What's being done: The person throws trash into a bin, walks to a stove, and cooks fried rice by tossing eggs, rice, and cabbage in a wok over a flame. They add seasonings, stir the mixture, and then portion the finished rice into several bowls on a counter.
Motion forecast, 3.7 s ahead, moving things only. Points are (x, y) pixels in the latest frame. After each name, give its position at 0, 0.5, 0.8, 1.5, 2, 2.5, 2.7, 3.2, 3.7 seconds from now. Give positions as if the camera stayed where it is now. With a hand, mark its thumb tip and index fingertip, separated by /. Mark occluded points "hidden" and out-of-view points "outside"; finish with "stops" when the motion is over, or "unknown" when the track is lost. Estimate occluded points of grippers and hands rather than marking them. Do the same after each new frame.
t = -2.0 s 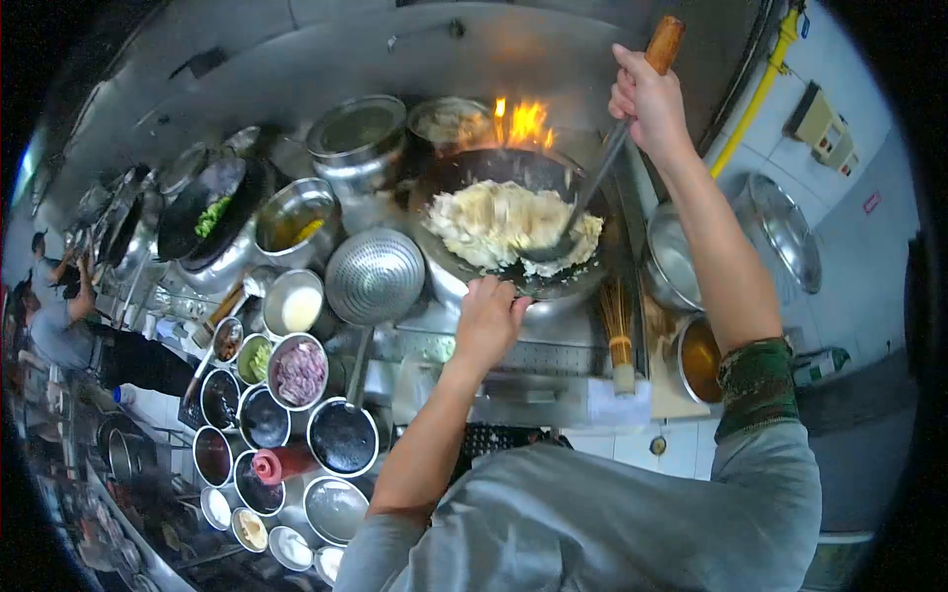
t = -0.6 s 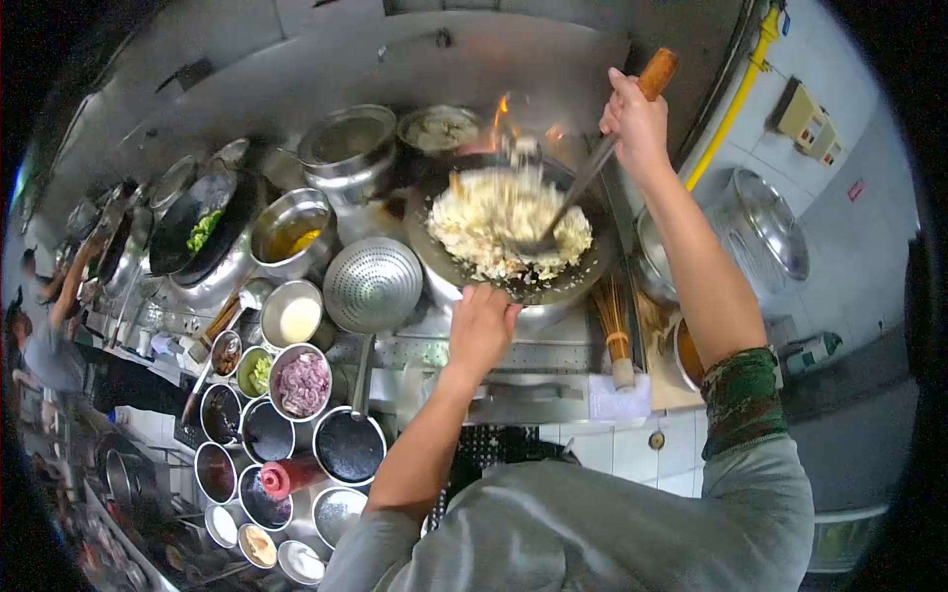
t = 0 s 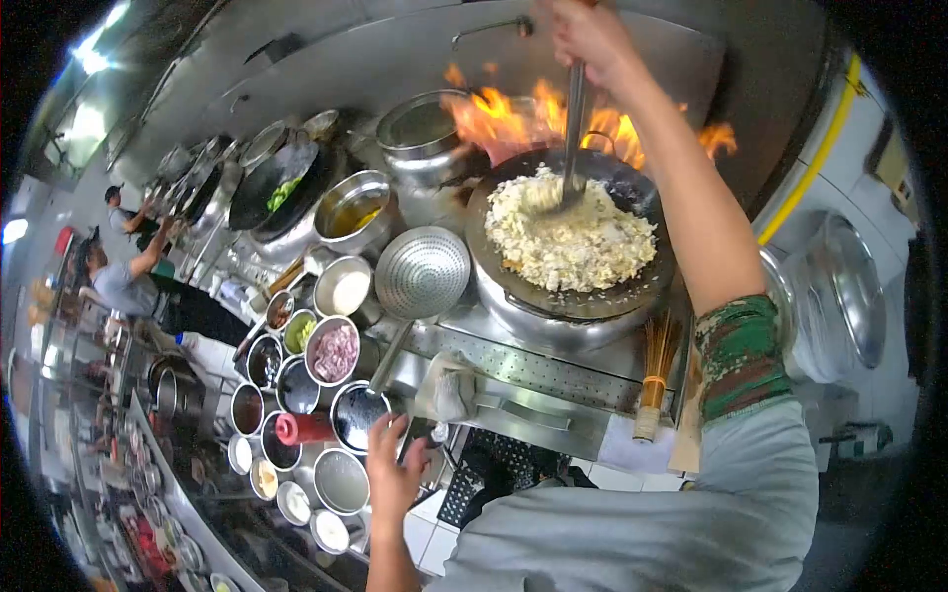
metal ladle with wooden handle: (573, 118) hidden hidden hidden hidden (664, 160) (660, 194) (705, 157) hidden
small steel cabbage bowl: hidden outside outside outside outside (346, 342) (482, 225) (473, 182) (208, 471)
left hand: (422, 443)/(407, 418) (349, 563)/(335, 555) outside outside outside (321, 401)/(320, 396) (461, 262)/(457, 262) (470, 226)/(467, 231) (224, 507)/(226, 507)
right hand: (541, 12)/(556, 33) (567, 132)/(559, 115) (417, 291)/(425, 261) (372, 357)/(397, 322) (614, 212)/(635, 194) (649, 52)/(664, 88) (676, 112)/(679, 127) (725, 52)/(733, 87) (667, 146)/(659, 125)

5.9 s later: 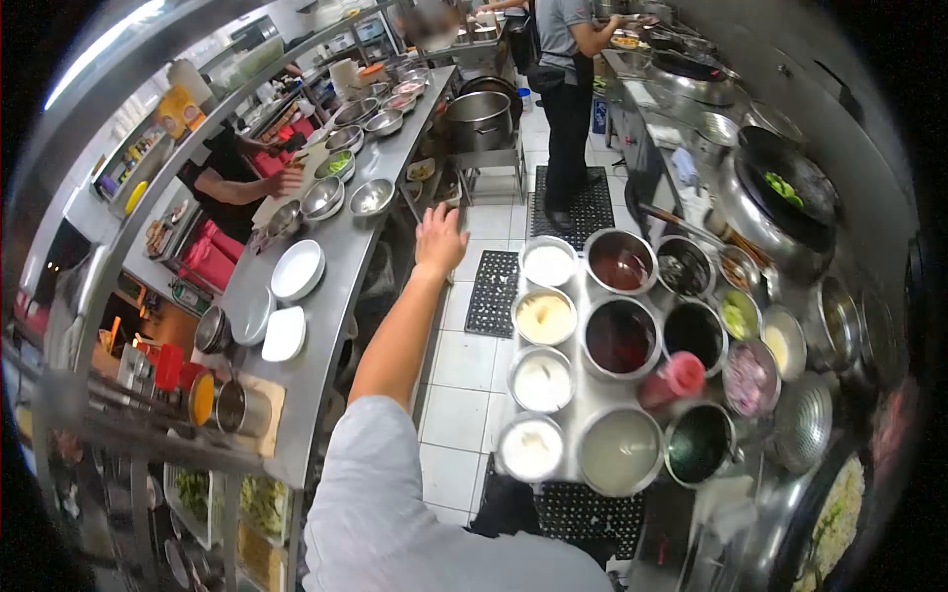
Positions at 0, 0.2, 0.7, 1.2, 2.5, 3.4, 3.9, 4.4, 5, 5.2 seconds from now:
black wok: (832, 525) (832, 525) (832, 525) (832, 525) (833, 533) (828, 532) (832, 530) (819, 543) (833, 525) (830, 529)
left hand: (450, 229)/(443, 209) (412, 219)/(410, 204) (409, 233)/(396, 209) unknown

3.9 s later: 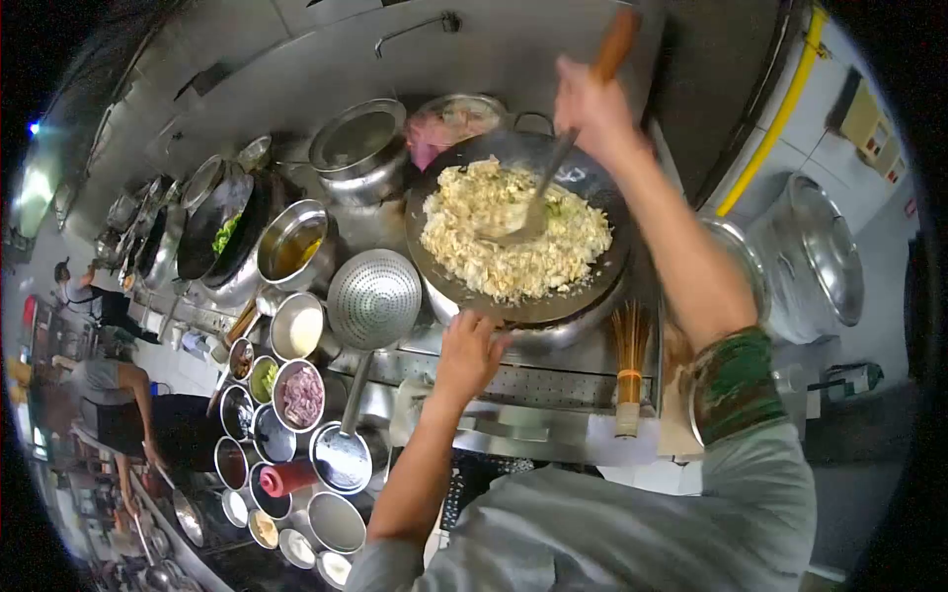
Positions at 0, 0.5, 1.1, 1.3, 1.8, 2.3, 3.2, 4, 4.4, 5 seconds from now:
black wok: (518, 225) (513, 262) (511, 226) (516, 229) (514, 244) (508, 248) (514, 236) (513, 230) (516, 233) (520, 255)
metal ladle with wooden handle: (560, 151) (580, 198) (570, 189) (525, 189) (539, 157) (558, 244) (564, 175) (570, 157) (580, 143) (540, 214)
left hand: (507, 335)/(498, 324) (514, 368)/(500, 362) (494, 339)/(482, 330) (498, 336)/(487, 327) (506, 351)/(493, 347) (486, 384)/(472, 380) (503, 345)/(492, 340) (503, 338)/(493, 331) (506, 333)/(496, 329) (492, 398)/(483, 395)
right hand: (569, 64)/(579, 96) (576, 52)/(589, 77) (599, 33)/(613, 83) (541, 67)/(559, 104) (519, 30)/(537, 49) (594, 131)/(602, 167) (575, 63)/(579, 73) (572, 19)/(600, 65) (565, 40)/(572, 57) (551, 69)/(563, 111)

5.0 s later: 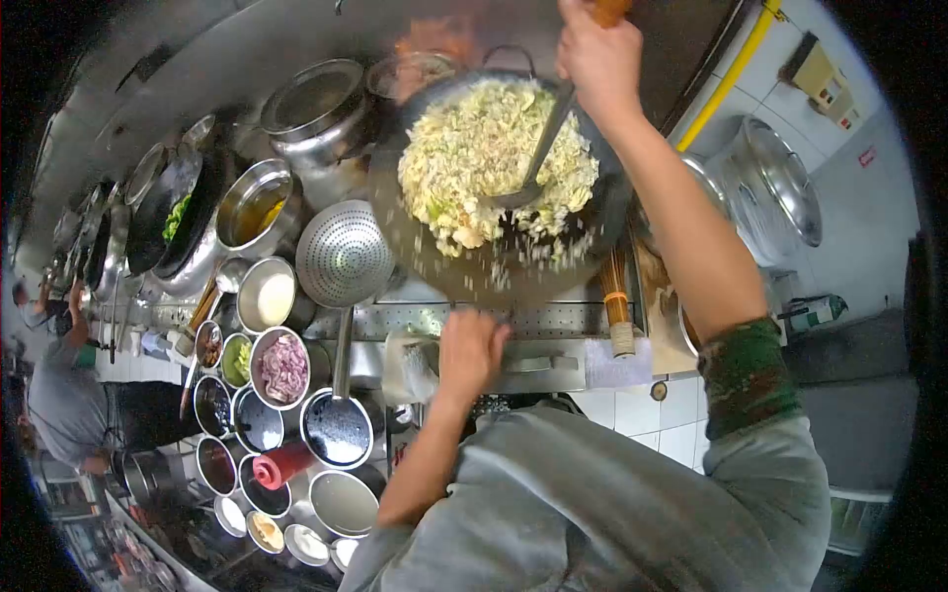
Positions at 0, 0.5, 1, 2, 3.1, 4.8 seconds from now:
black wok: (498, 189) (493, 163) (510, 171) (500, 216) (488, 165) (479, 215)
metal ladle with wooden handle: (555, 118) (559, 90) (555, 100) (566, 142) (595, 76) (509, 184)
left hand: (501, 323)/(491, 321) (505, 258)/(495, 247) (522, 280)/(509, 270) (526, 304)/(516, 301) (512, 258)/(502, 254) (513, 315)/(503, 313)
right hand: outside/(579, 30) outside/(587, 20) outside/(578, 4) (591, 2)/(595, 31) outside/(628, 8) (539, 46)/(540, 81)

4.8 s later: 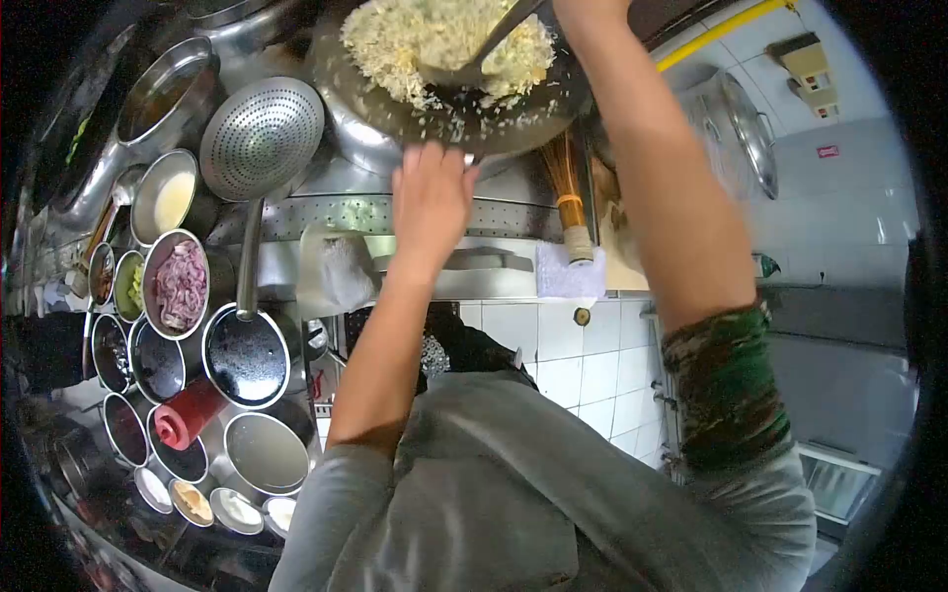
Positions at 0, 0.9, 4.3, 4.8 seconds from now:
black wok: (449, 67) (456, 23) hidden (426, 59)
metal ladle with wooden handle: (511, 22) outside hidden (553, 6)
left hand: (476, 192)/(464, 187) (481, 127)/(468, 121) unknown

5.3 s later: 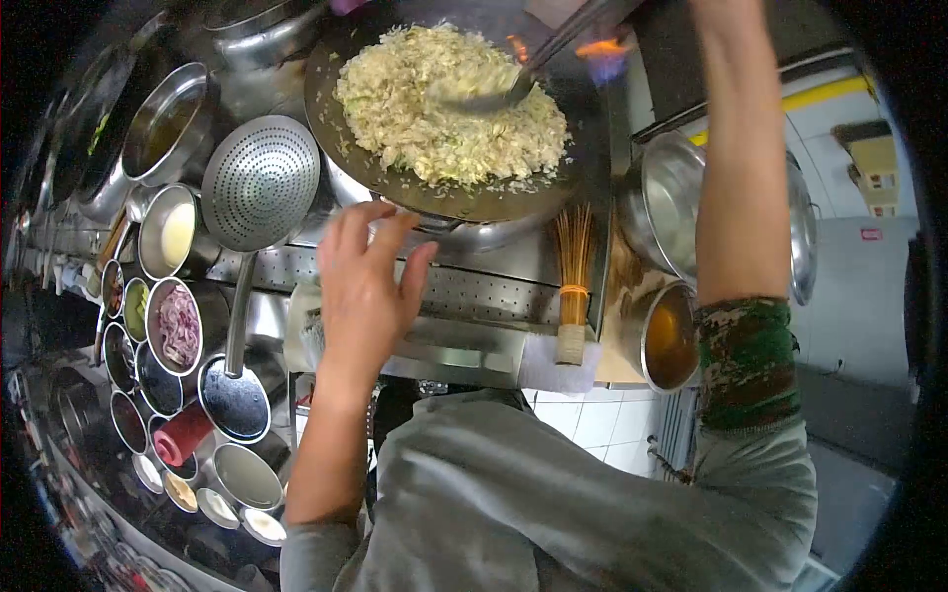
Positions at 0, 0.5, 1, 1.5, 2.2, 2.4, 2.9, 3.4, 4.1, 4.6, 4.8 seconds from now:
black wok: (449, 111) (448, 151) (433, 150) (438, 111) (482, 85) (474, 101) (432, 197) (427, 155) (454, 100) (477, 118) (429, 202)
metal ladle with wooden handle: (563, 37) (581, 87) (500, 117) (495, 256) (545, 177) (623, 177) (618, 238) (670, 260) (639, 216) (604, 218) (645, 231)
left hand: (432, 246)/(419, 220) (470, 282)/(452, 273) (436, 295)/(423, 287) (452, 244)/(441, 238) (461, 234)/(450, 228) (467, 260)/(456, 251) (446, 360)/(431, 357) (437, 325)/(425, 317) (441, 281)/(427, 242) (465, 301)/(452, 299) (448, 372)/(434, 371)

